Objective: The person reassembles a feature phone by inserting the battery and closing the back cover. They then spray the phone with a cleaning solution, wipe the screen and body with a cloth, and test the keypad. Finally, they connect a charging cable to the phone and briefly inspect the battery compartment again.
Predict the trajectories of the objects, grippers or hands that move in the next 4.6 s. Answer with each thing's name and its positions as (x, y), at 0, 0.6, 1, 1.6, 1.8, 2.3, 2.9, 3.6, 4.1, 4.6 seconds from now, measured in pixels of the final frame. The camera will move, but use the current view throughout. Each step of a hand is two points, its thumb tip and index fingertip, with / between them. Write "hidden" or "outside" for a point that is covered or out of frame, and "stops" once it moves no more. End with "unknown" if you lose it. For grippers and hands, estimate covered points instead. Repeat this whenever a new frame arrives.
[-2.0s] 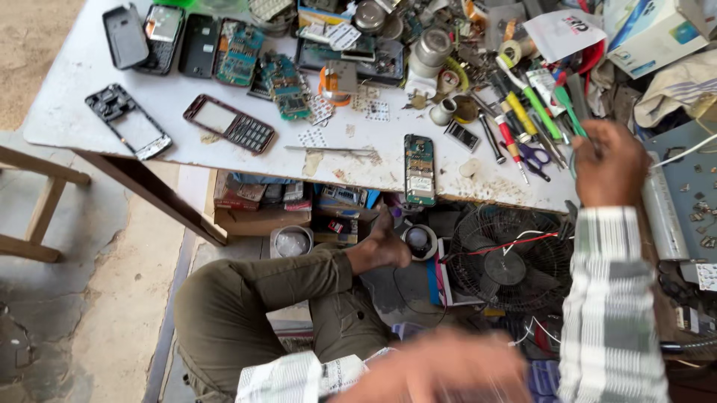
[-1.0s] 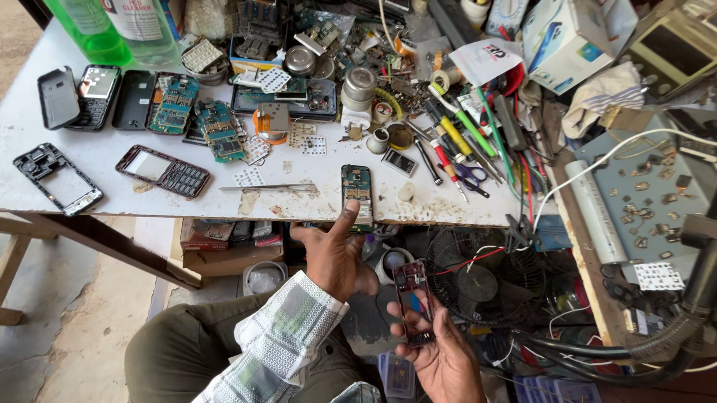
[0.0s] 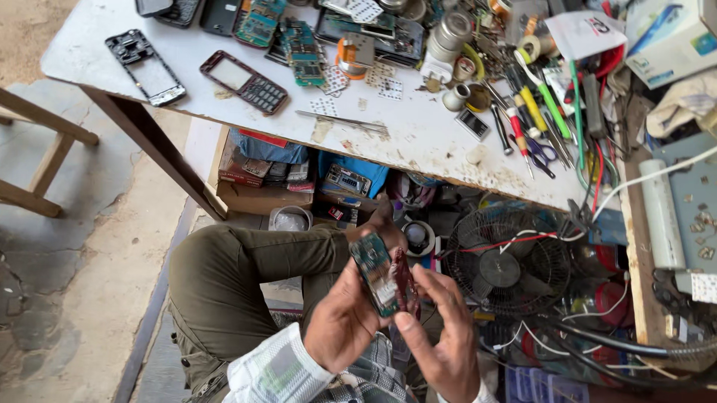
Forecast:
silver keypad phone body: (376, 274) (363, 272) (369, 275) (381, 277) (380, 278) (379, 282) (358, 274) (359, 275) (361, 273) (362, 268)
maroon phone back housing: (403, 282) (393, 282) (399, 281) (408, 283) (408, 283) (406, 287) (382, 279) (376, 285) (374, 281) (373, 273)
left hand: (350, 269)/(373, 234) (377, 293)/(385, 249) (387, 301)/(394, 253) (396, 306)/(403, 257) (396, 306)/(404, 257) (394, 308)/(403, 262) (373, 295)/(382, 256) (369, 293)/(380, 267) (365, 285)/(374, 270) (362, 277)/(365, 266)
right hand: (404, 318)/(420, 270) (392, 313)/(401, 273) (398, 313)/(408, 278) (409, 314)/(415, 278) (409, 314)/(417, 277) (403, 318)/(410, 283) (382, 310)/(385, 278) (386, 292)/(392, 277) (377, 284)/(384, 275) (375, 280)/(380, 268)

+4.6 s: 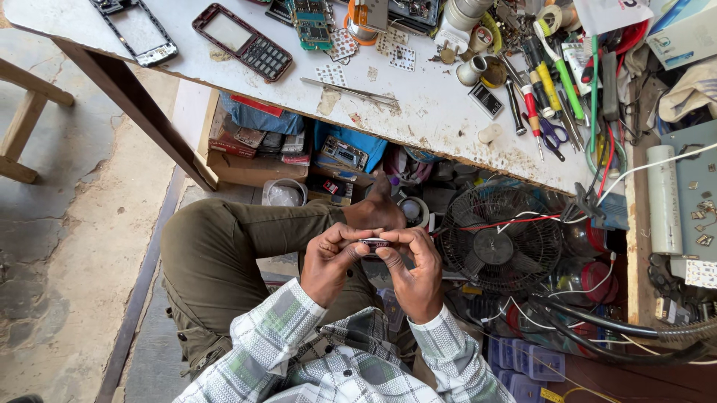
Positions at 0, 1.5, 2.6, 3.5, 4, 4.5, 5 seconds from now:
silver keypad phone body: (378, 241) (360, 232) (378, 232) (359, 228) (367, 226) (364, 224) (374, 232)
maroon phone back housing: (378, 244) (360, 236) (377, 235) (359, 231) (367, 228) (364, 228) (374, 232)
left hand: (366, 247)/(369, 237) (353, 239)/(352, 226) (363, 241)/(368, 223) (356, 232)/(357, 225) (343, 221)/(343, 218) (344, 225)/(346, 215) (360, 234)/(365, 221)
right hand: (380, 251)/(385, 239) (382, 246)/(395, 234) (384, 239)/(388, 226) (370, 235)/(379, 228) (379, 234)/(389, 224) (393, 228)/(398, 219) (383, 229)/(384, 212)

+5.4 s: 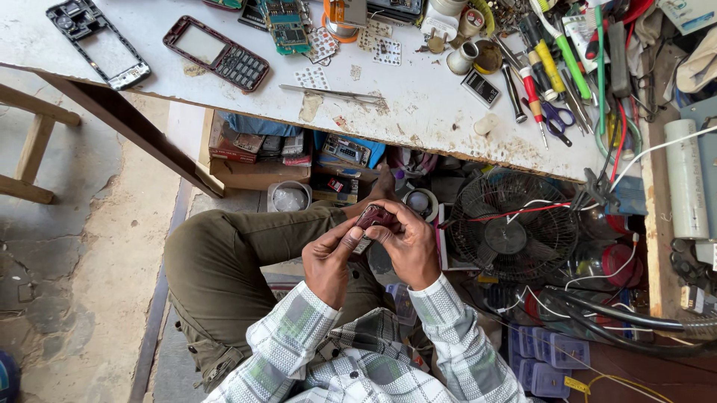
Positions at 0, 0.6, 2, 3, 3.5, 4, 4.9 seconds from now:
silver keypad phone body: (370, 228) (373, 231) (369, 236) (356, 222) (351, 214) (355, 216) (314, 233)
maroon phone back housing: (371, 227) (373, 233) (368, 237) (356, 222) (351, 214) (355, 216) (314, 233)
left hand: (357, 232)/(360, 218) (363, 236)/(366, 216) (354, 236)/(362, 222) (340, 222)/(333, 197) (342, 214)/(321, 177) (359, 233)/(338, 189) (318, 239)/(311, 198)
right hand: (366, 230)/(374, 204) (379, 243)/(384, 224) (376, 248)/(384, 234) (377, 238)/(387, 214) (372, 234)/(381, 205) (367, 247)/(380, 220) (498, 97)/(507, 87)

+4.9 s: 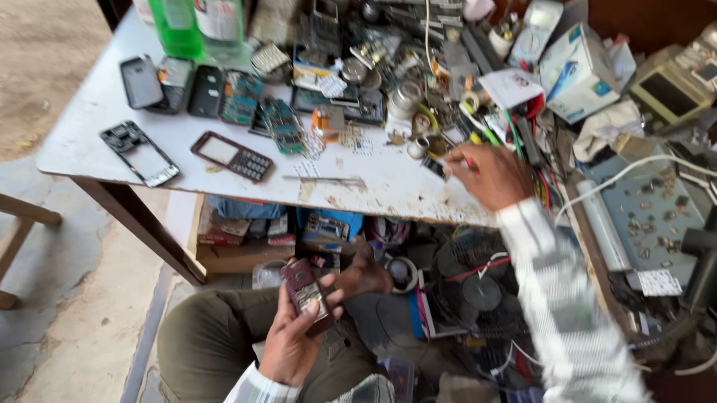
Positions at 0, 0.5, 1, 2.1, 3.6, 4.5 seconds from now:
silver keypad phone body: (307, 297) (333, 291) (340, 296) (355, 300) (330, 293) (334, 293)
maroon phone back housing: (307, 297) (333, 291) (340, 296) (355, 298) hidden hidden
black and silver phone battery: (436, 168) (433, 163) (381, 297) (356, 307) hidden hidden
left hand: (312, 301)/(302, 265) (284, 283)/(330, 257) (296, 287)/(330, 256) (358, 310)/(339, 265) (330, 303)/(287, 264) (335, 303)/(292, 263)
right hand: (446, 171)/(451, 164) (432, 170)/(443, 151) (389, 300)/(383, 289) (363, 327)/(365, 308) (347, 304)/(342, 299) (350, 303)/(345, 301)

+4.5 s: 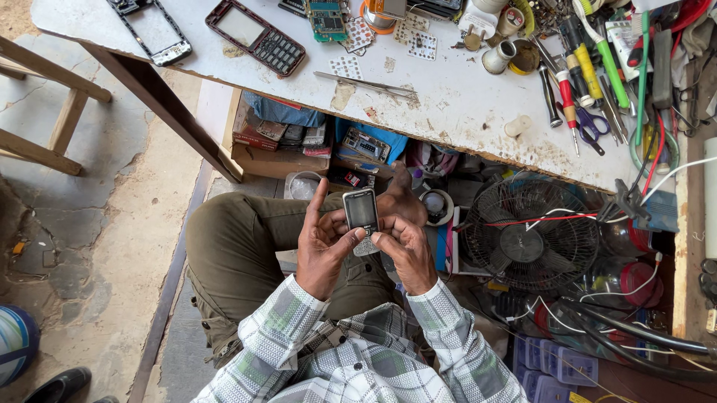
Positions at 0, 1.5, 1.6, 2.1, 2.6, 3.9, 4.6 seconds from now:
silver keypad phone body: (362, 222) (360, 216) (357, 213) (312, 207) (259, 218) (301, 203) (304, 205)
clear spray bottle: hidden hidden hidden outside outside (390, 219) outside
left hand: (360, 232)/(322, 181) (357, 227)/(321, 176) (354, 224)/(322, 175) (308, 205)/(323, 184) (218, 196)/(259, 154) (263, 195)/(314, 194) (265, 192)/(312, 168)
right hand: (377, 235)/(373, 231) (372, 237)/(371, 224) (370, 243)/(374, 215) (356, 188)/(371, 153) outside (344, 196)/(334, 169) outside

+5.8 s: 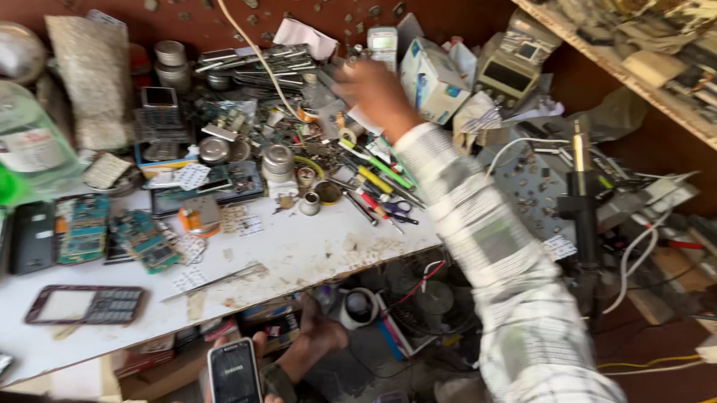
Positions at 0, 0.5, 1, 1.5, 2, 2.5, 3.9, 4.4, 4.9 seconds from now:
silver keypad phone body: (237, 386) (256, 369) outside outside outside outside outside outside outside
off-white striped cloth: (475, 119) (452, 126) (370, 343) outside outside outside outside outside outside
left hand: (178, 377)/(237, 321) (187, 371)/(254, 312) outside outside outside outside outside outside outside
right hand: (306, 74)/(314, 60) (431, 119)/(445, 107) (403, 348)/(370, 315) outside outside outside outside outside outside

